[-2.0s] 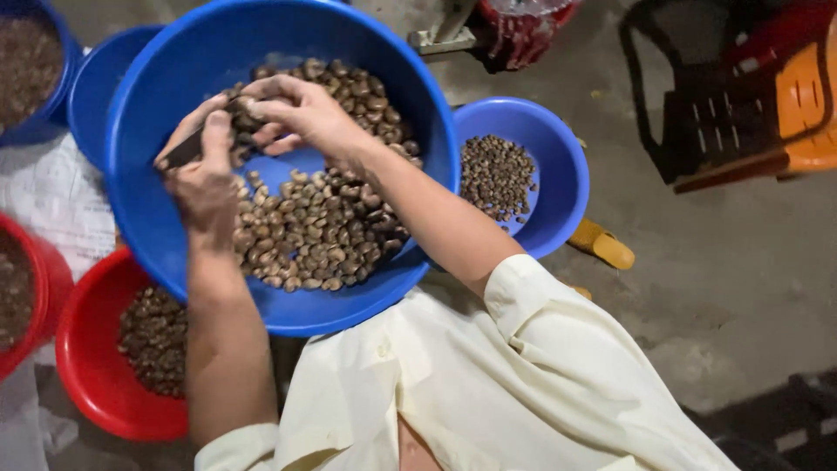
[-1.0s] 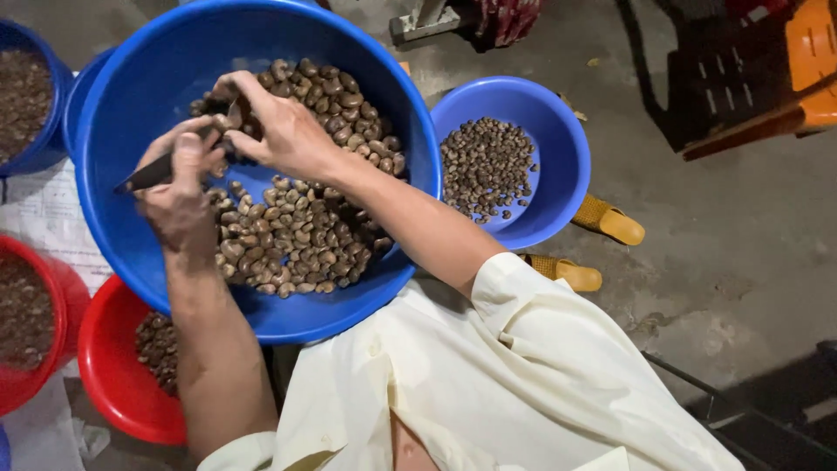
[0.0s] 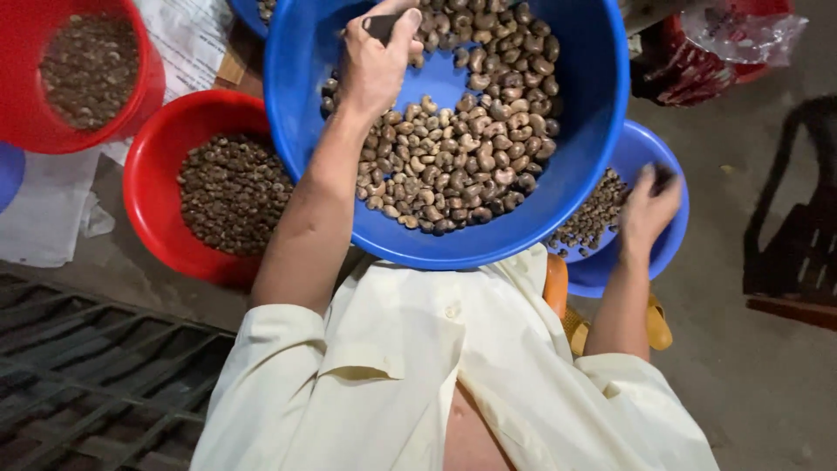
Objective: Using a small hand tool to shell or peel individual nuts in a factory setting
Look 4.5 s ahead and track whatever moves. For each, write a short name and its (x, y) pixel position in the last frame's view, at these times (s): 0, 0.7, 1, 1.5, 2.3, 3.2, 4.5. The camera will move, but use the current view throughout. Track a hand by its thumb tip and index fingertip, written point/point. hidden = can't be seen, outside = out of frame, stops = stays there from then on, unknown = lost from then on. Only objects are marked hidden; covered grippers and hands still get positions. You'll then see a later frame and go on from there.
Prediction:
small dark peeling knife: (383, 25) (390, 23) (400, 30) (401, 29) (391, 26) (407, 28) (392, 27)
brown cashew nut: hidden hidden hidden (455, 25) (454, 20) (466, 8) (463, 10)
left hand: (412, 19)/(416, 3) (416, 9)/outside (423, 20)/outside (443, 21)/(447, 6) (438, 15)/(444, 3) (446, 23)/(456, 1) (442, 18)/outside
right hand: (647, 168)/(655, 163) (445, 74)/(441, 27) (451, 82)/(449, 72) (463, 27)/(446, 4) (458, 36)/(454, 14) (484, 8)/(465, 10) (466, 25)/outside

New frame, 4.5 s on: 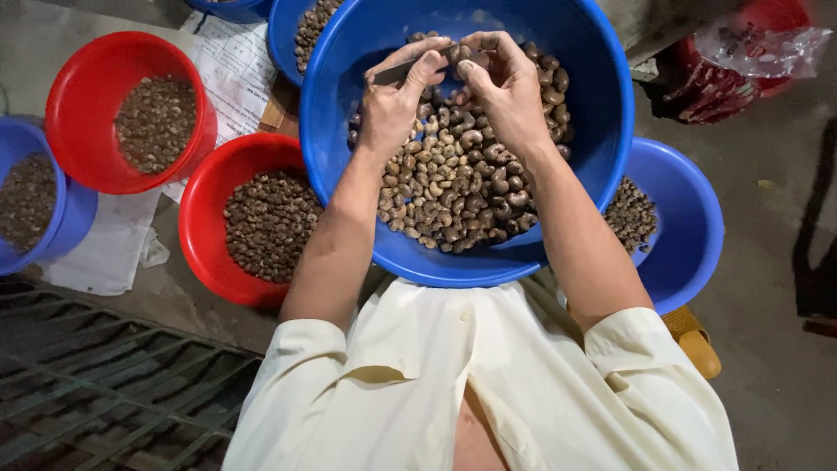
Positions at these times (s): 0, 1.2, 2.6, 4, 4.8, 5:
small dark peeling knife: (396, 73) (405, 78) (423, 81) (408, 80) (397, 73) (402, 77)
right hand: (463, 67)/(465, 43) (457, 83)/(463, 47) (479, 95)/(470, 79) (465, 71)/(467, 53) (460, 80)/(462, 49) (459, 81)/(463, 51)

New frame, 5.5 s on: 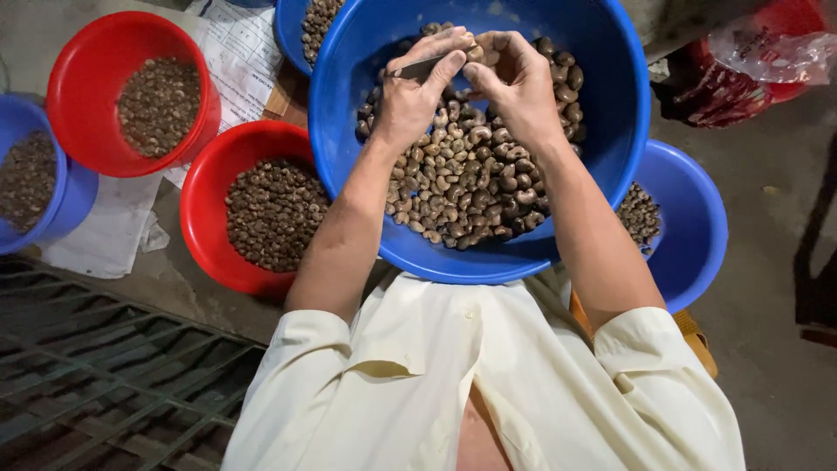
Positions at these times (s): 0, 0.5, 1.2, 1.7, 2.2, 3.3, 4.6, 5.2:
right hand: (469, 67)/(474, 46) (471, 67)/(469, 56) (708, 84)/(693, 75) (704, 143)/(707, 132) (501, 110)/(494, 92) (461, 76)/(460, 44) (469, 76)/(463, 54) (482, 62)/(461, 58)

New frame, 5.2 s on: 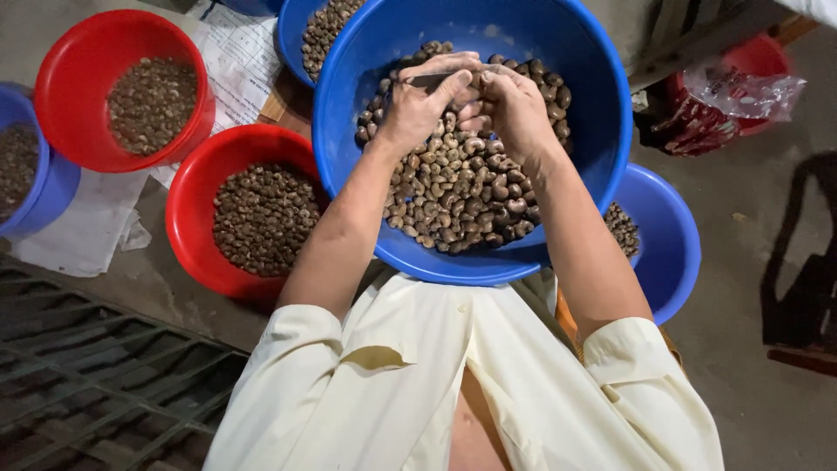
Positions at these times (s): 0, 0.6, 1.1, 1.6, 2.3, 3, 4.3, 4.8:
left hand: (466, 79)/(474, 65) (458, 67)/(461, 52) (460, 71)/(464, 56) (457, 81)/(460, 64) (453, 71)/(462, 61) (459, 77)/(467, 68) stops
right hand: (487, 77)/(467, 72) (687, 134)/(687, 129) (631, 104)/(628, 86) (497, 118)/(492, 105) (485, 66)/(478, 52) (468, 96)/(470, 59) (477, 91)/(471, 61) (462, 97)/(468, 67)

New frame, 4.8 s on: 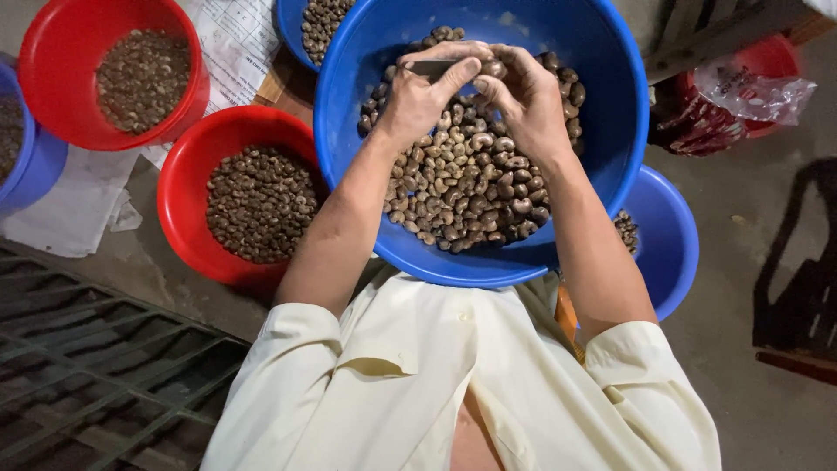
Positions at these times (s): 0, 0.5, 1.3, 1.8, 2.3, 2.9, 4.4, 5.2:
brown cashew nut: (492, 68) (492, 65) (493, 50) (492, 58) (549, 41) hidden hidden hidden
left hand: (477, 65)/(485, 51) (477, 66)/(484, 54) (474, 55)/(482, 44) (477, 62)/(484, 50) (463, 54)/(470, 44) (461, 61)/(464, 46) (470, 61)/(480, 49) (467, 60)/(474, 43)
right hand: (476, 84)/(484, 53) (478, 82)/(486, 54) (501, 60)/(494, 32) (485, 77)/(493, 43) (546, 56)/(553, 35) (653, 217)/(672, 213) (478, 74)/(476, 45) (484, 70)/(477, 41)

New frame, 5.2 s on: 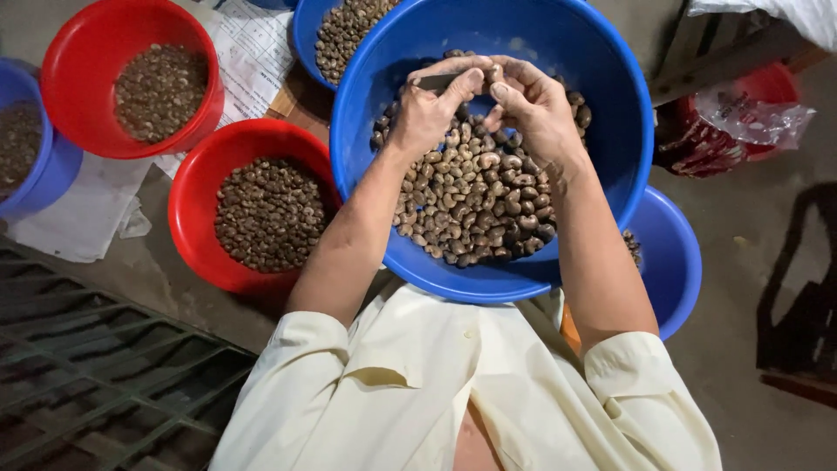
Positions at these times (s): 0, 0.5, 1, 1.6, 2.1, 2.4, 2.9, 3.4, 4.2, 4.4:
small dark peeling knife: (438, 81) (448, 91) (436, 80) (429, 78) (439, 82) (435, 79) (424, 67) (437, 66) (442, 78) (437, 74)
brown cashew nut: (494, 75) (496, 85) (487, 86) (480, 81) (491, 81) (491, 76) (554, 75) hidden hidden hidden
left hand: (479, 78)/(486, 62) (488, 90)/(494, 77) (475, 76)/(482, 69) (469, 73)/(479, 60) (482, 79)/(490, 67) (478, 76)/(489, 63) (469, 59)/(479, 50) (472, 59)/(473, 55) (462, 62)/(461, 45) (469, 63)/(471, 47)
right hand: (495, 88)/(489, 61) (484, 95)/(492, 68) (478, 100)/(493, 65) (470, 102)/(485, 72) (492, 86)/(483, 63) (502, 82)/(491, 64) (586, 66)/(578, 65) (691, 198)/(695, 192) (466, 124)/(461, 101) (475, 82)/(472, 70)

